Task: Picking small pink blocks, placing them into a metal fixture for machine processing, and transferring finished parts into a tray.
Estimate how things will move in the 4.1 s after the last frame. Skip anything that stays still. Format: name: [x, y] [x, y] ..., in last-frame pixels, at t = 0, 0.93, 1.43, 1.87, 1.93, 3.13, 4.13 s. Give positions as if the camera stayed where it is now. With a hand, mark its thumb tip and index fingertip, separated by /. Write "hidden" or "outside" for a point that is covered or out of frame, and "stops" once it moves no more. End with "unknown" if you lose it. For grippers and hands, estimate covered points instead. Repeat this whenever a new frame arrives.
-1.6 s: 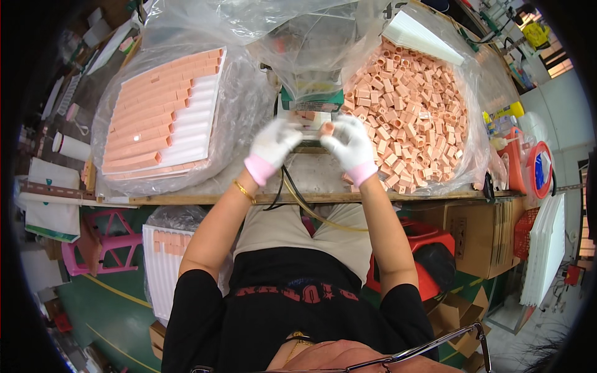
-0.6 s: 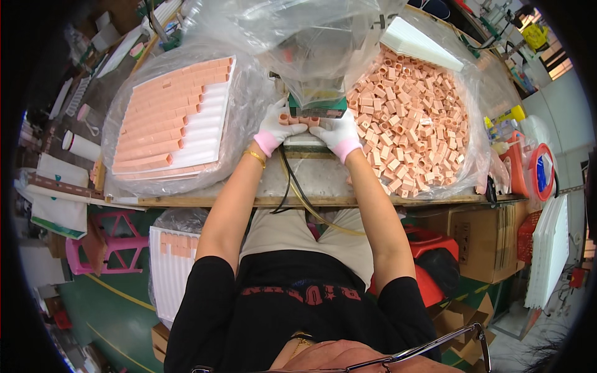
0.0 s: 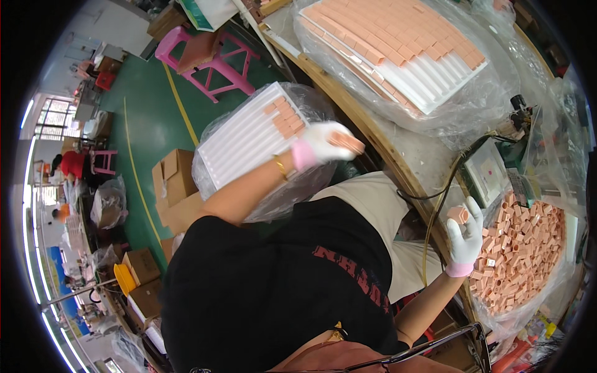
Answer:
bunch of pink blocks: [347, 143] [272, 95] [277, 97] [271, 86] [271, 86] [271, 86] hidden
pink block: [458, 214] [439, 203] [435, 204] [388, 182] [374, 176] [260, 96] hidden
left hand: [347, 155]/[351, 143] [276, 100]/[271, 89] [274, 88]/[270, 85] [322, 115]/[326, 110] [347, 142]/[356, 144] [249, 91]/[249, 87] [352, 52]/[372, 44]
right hand: [448, 222]/[457, 209] [429, 213]/[438, 199] [425, 214]/[434, 199] [380, 192]/[390, 172] [369, 186]/[377, 167] [376, 187]/[387, 166] [478, 203]/[486, 196]

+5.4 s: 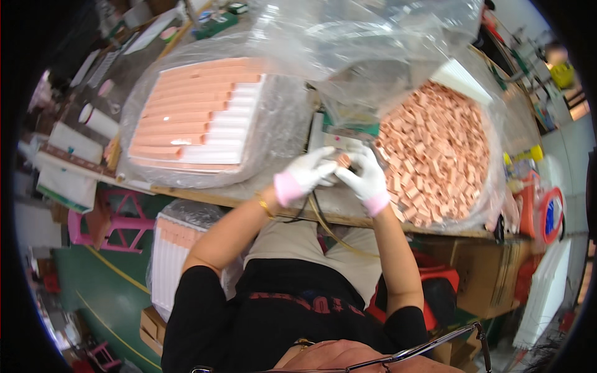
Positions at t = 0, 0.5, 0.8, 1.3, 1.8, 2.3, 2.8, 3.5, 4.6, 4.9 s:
pink block: [342, 160] [352, 141] [340, 141] hidden hidden hidden hidden hidden hidden hidden
pink block: hidden [255, 79] [255, 77] [326, 160] [365, 151] hidden hidden hidden hidden hidden
pink block insert: hidden hidden [401, 141] [343, 153] hidden hidden hidden hidden hidden hidden
pink block: hidden hidden hidden hidden hidden [244, 78] [326, 163] [345, 175] hidden hidden
pink block insert: hidden hidden hidden hidden hidden [382, 135] [381, 160] [361, 168] hidden hidden
pink block: hidden hidden hidden hidden hidden hidden hidden hidden [224, 100] [280, 107]
left hand: [334, 164]/[334, 152] [246, 78]/[257, 69] [249, 81]/[255, 70] [324, 172]/[324, 154] [300, 115]/[302, 108] [248, 76]/[243, 66] [313, 154]/[325, 151] [333, 170]/[351, 167] [219, 106]/[224, 99] [276, 117]/[281, 103]
right hand: [340, 169]/[347, 156] [355, 142]/[363, 132] [398, 151]/[402, 142] [344, 161]/[346, 146] [358, 159]/[366, 152] [378, 143]/[384, 138] [382, 160]/[380, 150] [366, 171]/[368, 158] [375, 140]/[379, 132] [393, 138]/[396, 130]

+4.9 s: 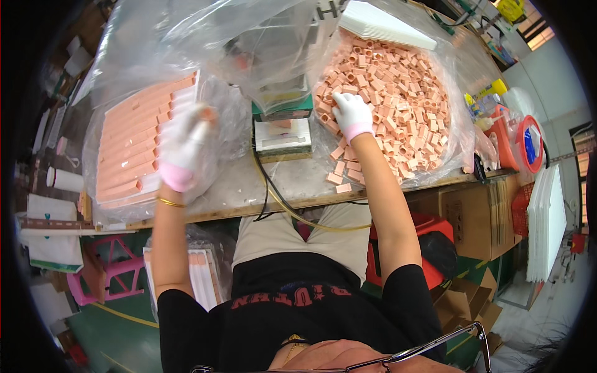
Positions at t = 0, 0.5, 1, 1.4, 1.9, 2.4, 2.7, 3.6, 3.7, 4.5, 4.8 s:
pink block: [207, 115] [280, 152] [303, 123] [291, 122] hidden hidden hidden hidden hidden hidden hidden
pink block insert: [336, 96] [289, 138] hidden hidden hidden hidden hidden hidden hidden hidden hidden
pink block: hidden hidden hidden [161, 116] [261, 158] [287, 155] [278, 130] [284, 120] [283, 120] [284, 119] [305, 104]
pink block insert: hidden hidden hidden hidden [318, 133] [298, 156] hidden hidden hidden hidden hidden
row of pink blocks: hidden hidden hidden hidden hidden hidden hidden [250, 126] [247, 128] [227, 178] [224, 253]
left hand: [206, 126]/[207, 110] [279, 155]/[276, 133] [200, 136]/[198, 120] [157, 123]/[161, 109] [258, 169]/[261, 150] [280, 164]/[281, 140] [263, 135]/[261, 120] [269, 133]/[260, 112] [267, 132]/[260, 112] [247, 177]/[239, 161] [249, 243]/[241, 230]
right hand: [335, 106]/[336, 98] [293, 146]/[289, 132] [300, 135]/[306, 124] [290, 123]/[296, 109] [322, 143]/[323, 129] [292, 169]/[291, 150] [304, 135]/[305, 132] [286, 125]/[288, 113] [287, 127]/[289, 115] [282, 129]/[287, 122] [298, 117]/[303, 108]

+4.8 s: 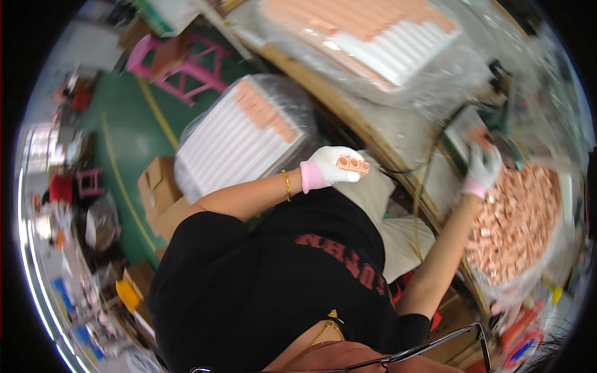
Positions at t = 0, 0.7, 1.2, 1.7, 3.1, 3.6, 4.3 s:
pink block: [486, 144] [487, 157] [487, 164] [477, 163] [434, 173] [422, 163] [227, 97]
row of pink blocks: [353, 165] [272, 140] [270, 144] [268, 138] stops
pink block: [477, 133] [477, 133] [477, 133] [477, 133] [434, 164] [416, 157] [221, 97]
left hand: [355, 176]/[359, 159] [274, 148]/[263, 129] [260, 141]/[255, 135] [258, 137]/[257, 135] [423, 164]/[422, 163] [411, 175]/[421, 159] [227, 100]/[226, 98]
right hand: [473, 144]/[481, 143] [482, 160]/[488, 155] [482, 168]/[492, 163] [473, 166]/[481, 166] [436, 177]/[437, 166] [419, 174]/[431, 161] [400, 164]/[404, 148]

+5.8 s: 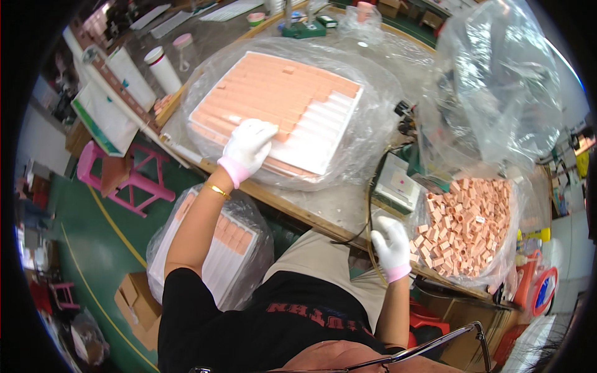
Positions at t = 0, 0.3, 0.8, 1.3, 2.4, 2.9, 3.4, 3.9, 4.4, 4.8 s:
white and green tote bag: [110, 107] [110, 107] [110, 107] [110, 107] [110, 107] [110, 107] [107, 118] [107, 121] [112, 117] [112, 116]
pink block: hidden [282, 134] [288, 136] [289, 131] [376, 203] [407, 185] stops
pink block insert: hidden [410, 244] [415, 230] [407, 217] [382, 205] hidden hidden hidden hidden hidden
left hand: [266, 142]/[272, 132] [275, 139]/[280, 133] [282, 143]/[286, 134] [282, 139]/[287, 132] [373, 208]/[376, 192] [123, 135]/[97, 150] [117, 129]/[110, 133] [119, 118]/[114, 125] [124, 111]/[118, 119] [132, 104]/[120, 122]
right hand: [376, 236]/[382, 221] [408, 252]/[414, 238] [414, 237]/[420, 229] [404, 224]/[410, 208] [377, 217]/[382, 196] [407, 193]/[417, 183] [347, 218]/[347, 196] [222, 184]/[207, 151] [312, 241]/[310, 204] [333, 251]/[336, 220]

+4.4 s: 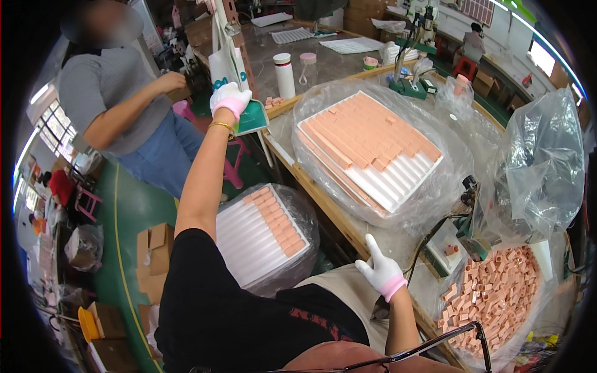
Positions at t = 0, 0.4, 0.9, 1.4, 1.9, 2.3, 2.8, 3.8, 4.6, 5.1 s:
pink block: hidden hidden hidden hidden hidden [384, 165] [381, 167] [437, 278] [460, 256] [454, 249]
pink block insert: hidden hidden hidden hidden hidden [448, 287] [443, 295] [436, 282] hidden hidden
left hand: [247, 90]/[236, 94] [255, 89]/[236, 98] [315, 126]/[308, 116] [440, 260]/[440, 243] [440, 260]/[442, 242] [376, 167]/[385, 165] [373, 168]/[380, 165] [430, 268]/[431, 273] [384, 167]/[388, 163] [420, 217]/[426, 212]
right hand: [358, 265]/[370, 235] [371, 282]/[384, 257] [407, 286]/[412, 276] [444, 301]/[449, 298] [448, 299]/[455, 295] [440, 293]/[450, 293] [440, 301]/[445, 299] [432, 288]/[444, 271] [451, 258]/[464, 252] [444, 294]/[448, 284]

